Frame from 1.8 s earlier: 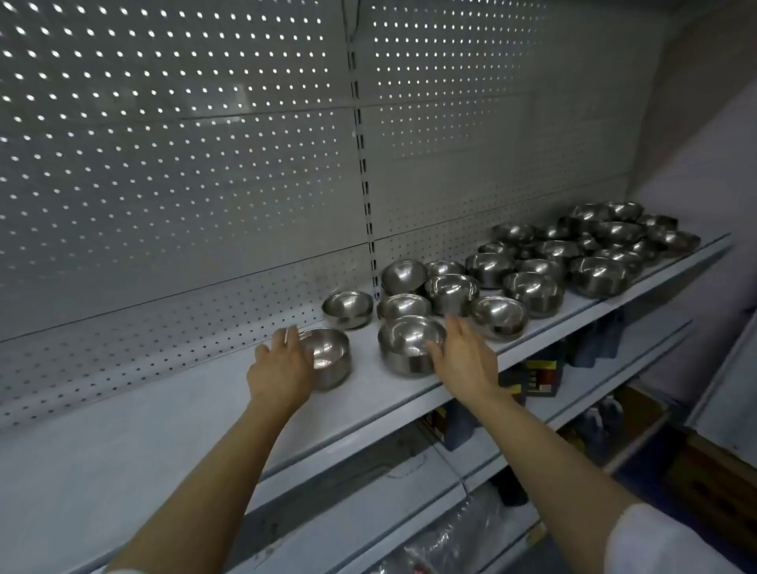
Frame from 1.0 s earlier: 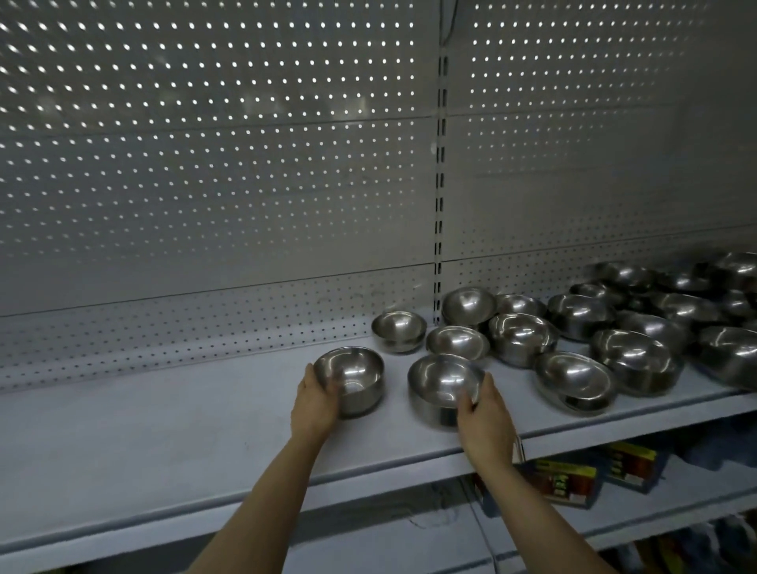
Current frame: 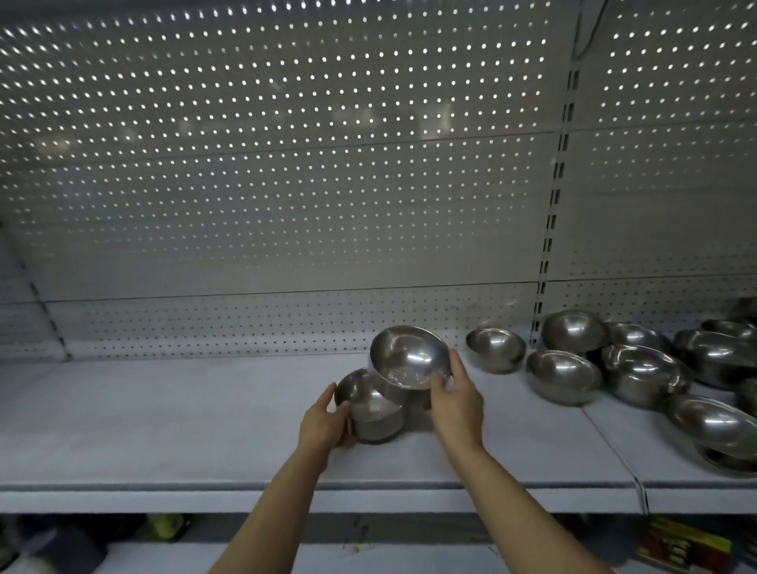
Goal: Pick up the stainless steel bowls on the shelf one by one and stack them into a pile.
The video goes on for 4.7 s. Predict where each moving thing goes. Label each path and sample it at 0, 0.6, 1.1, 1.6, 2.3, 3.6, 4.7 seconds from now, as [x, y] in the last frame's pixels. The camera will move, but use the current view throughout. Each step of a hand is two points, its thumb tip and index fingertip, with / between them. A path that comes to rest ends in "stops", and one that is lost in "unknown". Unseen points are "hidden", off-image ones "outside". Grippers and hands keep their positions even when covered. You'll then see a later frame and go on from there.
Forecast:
large straight-sided steel bowl: [369, 407] [373, 424] stops
large straight-sided steel bowl: [410, 365] [372, 383] [368, 378] [376, 388] stops
large straight-sided steel bowl: [643, 375] [643, 375] [643, 375] [643, 375] [643, 375] [648, 372] [692, 370]
left hand: [346, 400]/[335, 383] [367, 403]/[350, 368] [365, 389]/[345, 363] [452, 372]/[432, 332] [655, 409]/[630, 366] [622, 358]/[594, 352] [647, 354]/[638, 342]
right hand: [437, 369]/[453, 343] [402, 372]/[398, 370] [399, 367]/[405, 364] [506, 387]/[526, 359] [751, 450]/outside outside outside

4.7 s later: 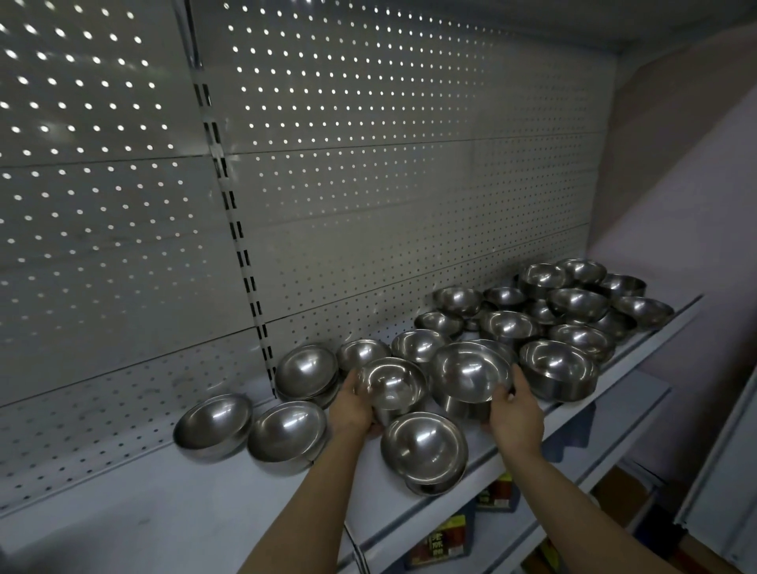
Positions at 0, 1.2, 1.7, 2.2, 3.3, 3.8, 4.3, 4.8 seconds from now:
large straight-sided steel bowl: [392, 388] outside outside outside outside stops
large straight-sided steel bowl: [471, 378] [163, 416] [26, 489] outside outside outside stops
left hand: [364, 378]/[358, 365] outside outside outside outside outside [176, 469]/[143, 419] [196, 434]/[174, 424]
right hand: [502, 382]/[514, 358] [183, 425]/[218, 373] [28, 512]/[77, 447] outside/[30, 457] outside [107, 498]/[157, 438] [272, 446]/[288, 393] [299, 430]/[317, 391]

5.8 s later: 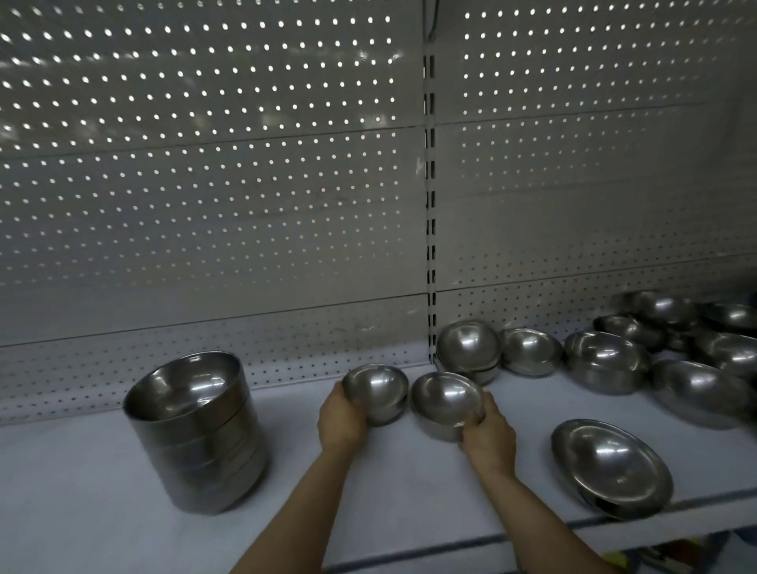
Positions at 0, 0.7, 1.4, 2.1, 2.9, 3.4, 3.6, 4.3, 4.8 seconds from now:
small round steel bowl: [376, 394] [371, 428] [364, 423] stops
small round steel bowl: [446, 404] [370, 383] [360, 389] [360, 401] stops
small round steel bowl: [468, 346] [468, 346] [468, 346] [468, 346] [467, 342] [506, 318] [511, 308] [390, 322] [372, 351]
small round steel bowl: [475, 374] [475, 374] [475, 374] [475, 374] [475, 374] [473, 359] [468, 348] [352, 367] [363, 394]
left hand: [352, 395]/[354, 388] [366, 400]/[352, 391] [352, 403]/[331, 375] [436, 350]/[408, 317] [450, 350]/[426, 331] [446, 363]/[443, 352] [433, 347]/[439, 335] [320, 362]/[326, 351] [327, 371]/[337, 366]
right hand: [471, 409]/[476, 393] [404, 373]/[410, 355] [390, 379]/[398, 363] [492, 341]/[501, 322] [504, 339]/[493, 334] [542, 321]/[532, 310] [547, 314]/[535, 303] [432, 328]/[418, 313] [412, 348]/[398, 345]

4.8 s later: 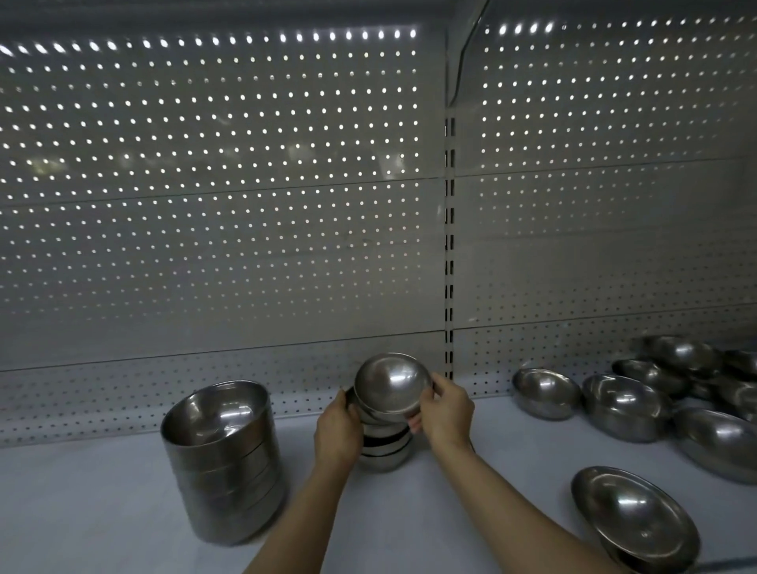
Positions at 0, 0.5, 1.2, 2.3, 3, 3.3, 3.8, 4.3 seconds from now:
small round steel bowl: [392, 386] [381, 399] [376, 399] [379, 411] stops
shallow steel bowl: [635, 518] [635, 518] [635, 518] [635, 518] [641, 523] [593, 489] [417, 398] [379, 387]
left hand: [346, 404]/[356, 399] [338, 391]/[349, 391] [388, 430]/[352, 391] [496, 462]/[460, 372] [622, 564]/[580, 464] [583, 536]/[543, 445] [415, 442]/[392, 374] [383, 417]/[352, 370]
right hand: [430, 384]/[417, 381] [417, 394]/[401, 397] [397, 401]/[405, 379] [514, 428]/[536, 393] [656, 563]/[663, 497] [606, 528]/[612, 453] [428, 432]/[434, 370] [383, 408]/[394, 366]

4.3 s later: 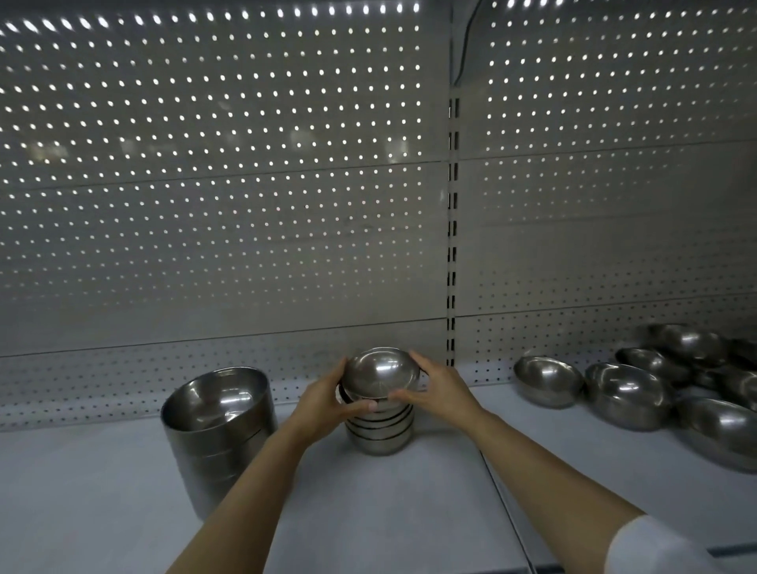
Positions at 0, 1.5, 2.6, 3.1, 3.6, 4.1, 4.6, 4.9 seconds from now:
large straight-sided steel bowl: [629, 395] [629, 395] [643, 395] [639, 392] [642, 387] [571, 418] [425, 472] [346, 505]
large straight-sided steel bowl: outside outside outside outside outside [702, 435] [526, 443] [440, 463]
left hand: [383, 404]/[353, 357] [567, 391]/[540, 351] [638, 399]/[601, 378] [631, 395]/[580, 378] [629, 384]/[582, 359] [538, 415]/[521, 389] [400, 460]/[381, 423] [329, 492]/[317, 453]
right hand: [383, 395]/[394, 353] [664, 442]/[697, 406] outside outside outside [739, 436]/[739, 409] [566, 444]/[572, 412] [486, 461]/[493, 424]

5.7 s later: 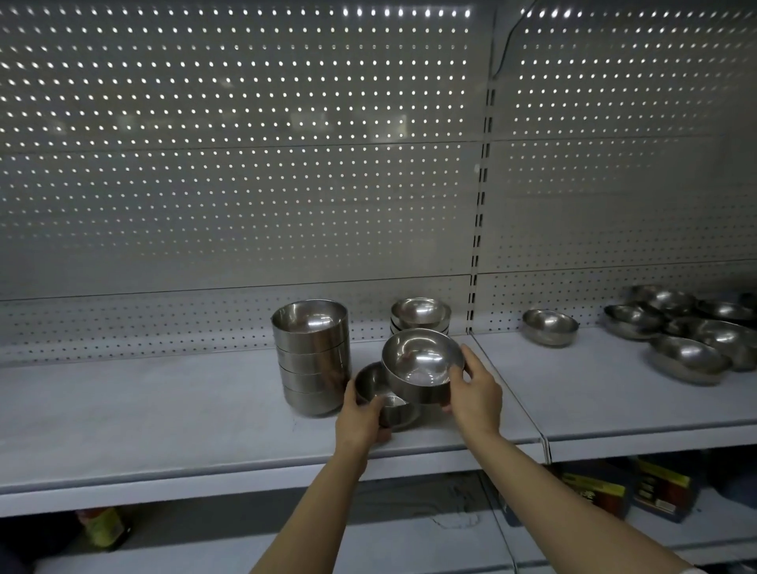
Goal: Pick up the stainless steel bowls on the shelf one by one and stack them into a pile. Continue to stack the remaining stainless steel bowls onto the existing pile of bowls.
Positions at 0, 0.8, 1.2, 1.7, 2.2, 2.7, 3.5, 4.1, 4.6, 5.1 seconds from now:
large straight-sided steel bowl: [386, 396] [405, 414] [412, 413] stops
large straight-sided steel bowl: [422, 365] [403, 371] [406, 371] [397, 369] stops
small round steel bowl: [549, 328] [549, 328] [549, 328] [549, 328] [549, 328] [549, 328] [549, 328] [549, 325] [530, 295] [447, 281]
left hand: [382, 393]/[359, 376] [400, 392]/[378, 372] [404, 394]/[378, 376] [402, 370]/[363, 343] [481, 352]/[459, 308] [555, 347]/[534, 302] [548, 340]/[519, 311] [548, 342]/[526, 322] [530, 318]/[503, 283] [445, 309]/[425, 277]
right hand: [457, 362]/[454, 340] [439, 358]/[439, 346] [445, 355]/[443, 347] [452, 357]/[446, 362] [541, 351]/[553, 328] [614, 350]/[627, 319] [588, 337]/[599, 314] [562, 342]/[564, 316] [543, 317]/[552, 285] [465, 301]/[471, 265]

